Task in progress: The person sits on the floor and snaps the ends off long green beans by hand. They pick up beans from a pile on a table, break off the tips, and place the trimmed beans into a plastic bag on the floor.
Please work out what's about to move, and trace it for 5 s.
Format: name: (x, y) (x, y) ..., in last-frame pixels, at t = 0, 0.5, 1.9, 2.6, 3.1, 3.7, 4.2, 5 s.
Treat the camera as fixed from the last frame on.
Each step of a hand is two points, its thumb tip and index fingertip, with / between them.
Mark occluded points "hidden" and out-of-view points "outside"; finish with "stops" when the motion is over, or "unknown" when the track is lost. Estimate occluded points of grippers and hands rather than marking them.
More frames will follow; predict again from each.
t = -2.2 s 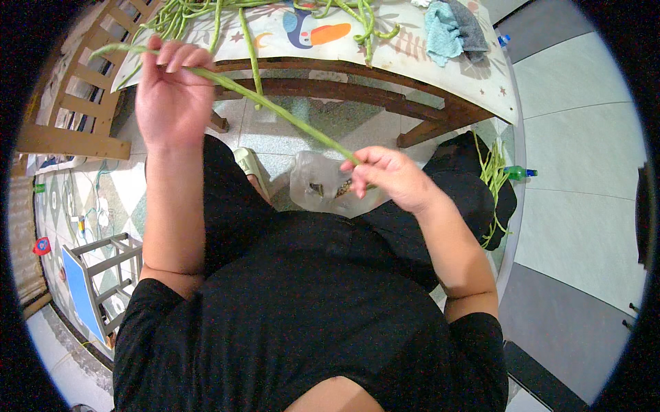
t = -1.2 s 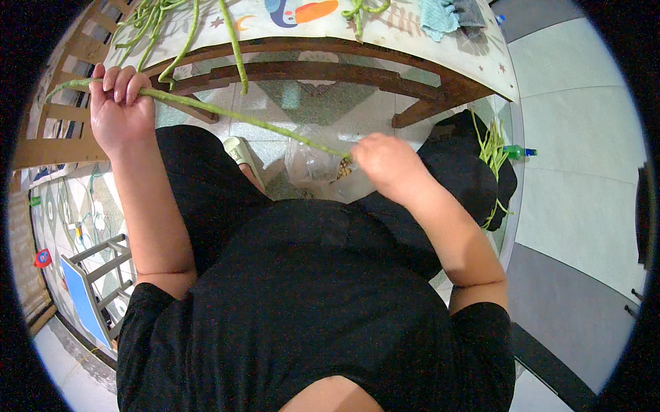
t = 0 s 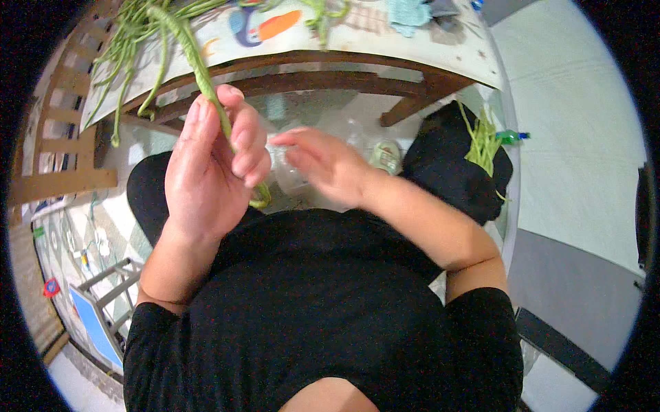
long green bean: (222, 118) (555, 200) (491, 156) hidden hidden hidden hidden hidden
pair of long green beans: outside outside outside outside (331, 3) (340, 12) (344, 16) (332, 26)
left hand: (202, 104)/(235, 93) (363, 168)/(366, 159) (349, 144)/(353, 131) outside (347, 70)/(355, 60) (337, 91)/(327, 93) (335, 98)/(354, 98) (330, 159)/(332, 162)
right hand: (295, 158)/(285, 147) (586, 172)/(570, 141) (500, 143)/(504, 138) (438, 51)/(413, 44) (369, 51)/(359, 63) (364, 51)/(359, 61) (359, 54)/(359, 63) (350, 83)/(347, 88)

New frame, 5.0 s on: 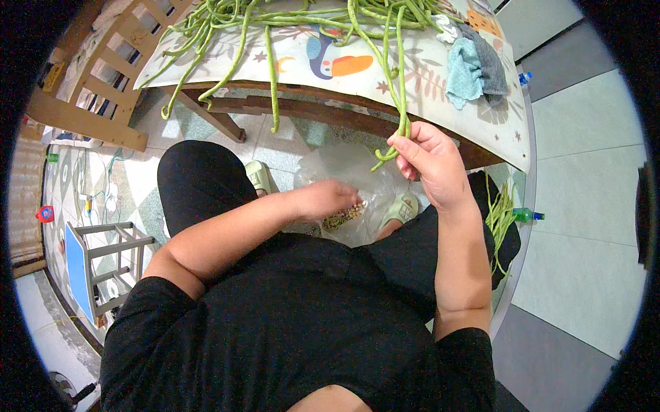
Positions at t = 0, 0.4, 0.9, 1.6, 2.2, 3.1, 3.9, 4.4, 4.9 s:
pair of long green beans: (395, 82) (341, 144) (342, 179) (351, 170) (442, 192) (488, 227) hidden hidden hidden
long green bean: hidden (349, 11) (349, 11) (349, 11) (349, 11) hidden (389, 26) (346, 88) (386, 93)
left hand: (356, 199)/(357, 202) (348, 81)/(379, 96) (375, 147)/(387, 154) (377, 167)/(386, 153) (386, 209)/(393, 202) (390, 230)/(396, 224) (405, 112)/(408, 103) (361, 211)/(371, 203) (337, 179)/(351, 175)
right hand: (396, 140)/(392, 143) (362, 226)/(369, 217) (400, 145)/(389, 129) (401, 147)/(385, 125) (522, 179)/(510, 166) (486, 231)/(495, 224) (476, 162)/(451, 154) (396, 123)/(374, 126) (394, 146)/(381, 144)

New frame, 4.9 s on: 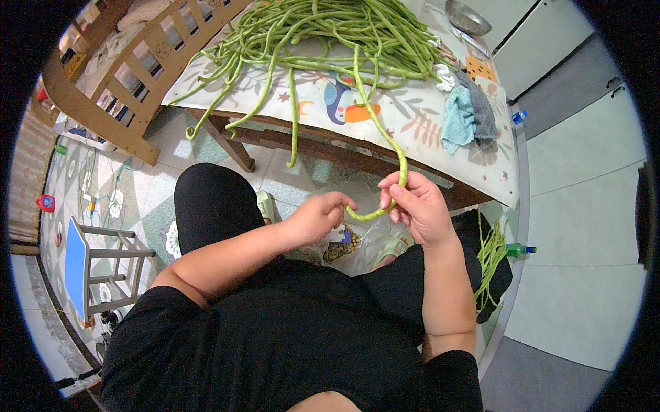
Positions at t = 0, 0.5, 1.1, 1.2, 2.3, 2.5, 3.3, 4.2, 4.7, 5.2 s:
long green bean: (390, 139) (400, 145) (411, 144) (411, 147) (419, 188) (391, 197) (405, 186) (388, 221) (376, 215) (559, 271)
left hand: (342, 212)/(354, 210) (335, 217)/(345, 219) (337, 201)/(337, 186) (339, 204)/(337, 188) (356, 230)/(359, 223) (384, 195)/(399, 207) (375, 237)/(377, 235) (378, 171)/(383, 166) (369, 173)/(364, 160) (365, 182)/(372, 166)
right hand: (394, 185)/(383, 183) (397, 192)/(387, 193) (397, 184)/(416, 172) (386, 194)/(397, 186) (472, 207)/(447, 194) (382, 272)/(371, 264) (404, 192)/(398, 187) (386, 223)/(387, 219) (372, 219)/(366, 214) (563, 264)/(556, 247)

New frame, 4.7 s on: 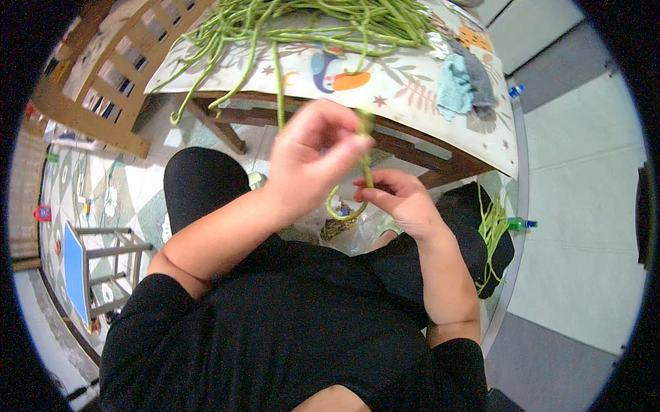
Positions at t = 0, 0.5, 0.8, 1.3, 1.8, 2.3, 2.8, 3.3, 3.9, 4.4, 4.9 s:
long green bean: (369, 185) (563, 241) (526, 249) (488, 242) hidden hidden hidden hidden hidden hidden hidden
long green bean: hidden (345, 42) (345, 42) (345, 42) (310, 42) (381, 67) (406, 80) (386, 80) (389, 85) (404, 87) (308, 112)
left hand: (357, 138)/(351, 125) (355, 151)/(362, 134) (387, 184)/(392, 175) (392, 174)/(393, 169) (315, 53)/(319, 45) (346, 151)/(367, 136) (337, 180)/(341, 183) (328, 128)/(343, 127) (338, 133)/(350, 135) (356, 161)/(364, 174) (301, 92)/(335, 101)
right hand: (366, 191)/(359, 186) (569, 236)/(561, 218) (526, 240)/(525, 242) (487, 238)/(495, 237) (482, 173)/(477, 164) (411, 115)/(392, 112) (438, 123)/(419, 115) (347, 195)/(337, 213) (370, 182)/(345, 218) (407, 144)/(361, 158) (375, 196)/(371, 202)

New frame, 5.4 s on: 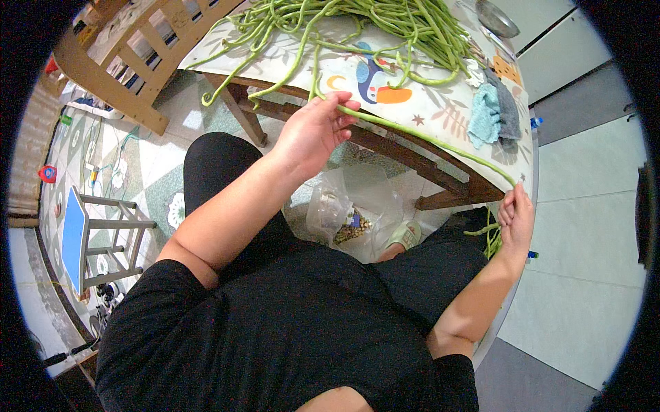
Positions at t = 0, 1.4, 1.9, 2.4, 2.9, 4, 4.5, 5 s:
long green bean: (412, 132) (575, 243) (534, 267) (486, 270) hidden hidden hidden hidden
long green bean: (311, 23) (311, 23) (311, 23) (311, 23) (311, 23) (342, 57) (352, 50) (406, 90)
left hand: (335, 95)/(346, 97) (360, 193)/(358, 195) (359, 221)/(361, 207) (368, 227)/(373, 215) (344, 73)/(341, 67) (344, 139)/(357, 139) (356, 145)/(366, 146) (376, 247)/(373, 246)
right hand: (518, 188)/(508, 203) (581, 249)/(571, 241) (533, 260)/(542, 251) (485, 266)/(491, 266) (521, 228)/(524, 223) (371, 179)/(364, 200) (362, 232)/(373, 239) (411, 158)/(389, 153)

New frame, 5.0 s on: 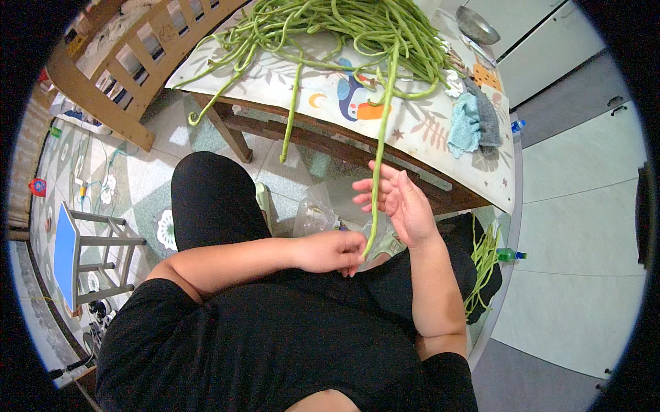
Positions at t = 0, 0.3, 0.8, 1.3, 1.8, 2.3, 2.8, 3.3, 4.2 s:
long green bean: (387, 108) (383, 139) (344, 201) (364, 258) (391, 305) (366, 315) (360, 309) (362, 310) (356, 299)
left hand: (362, 260)/(360, 259) (358, 205)/(367, 204) (322, 100)/(345, 99) (380, 215)/(381, 242) (377, 203)/(394, 201) (369, 251)/(366, 249) (352, 244)/(359, 238) (354, 251)/(359, 244) (329, 190)/(342, 192)
right hand: (394, 173)/(372, 168) (384, 192)/(372, 185) (399, 238)/(396, 230) (396, 239)/(400, 237) (467, 329)/(471, 323) (386, 259)/(401, 254) (364, 252)/(381, 251) (370, 253)/(362, 265) (358, 236)/(356, 250)

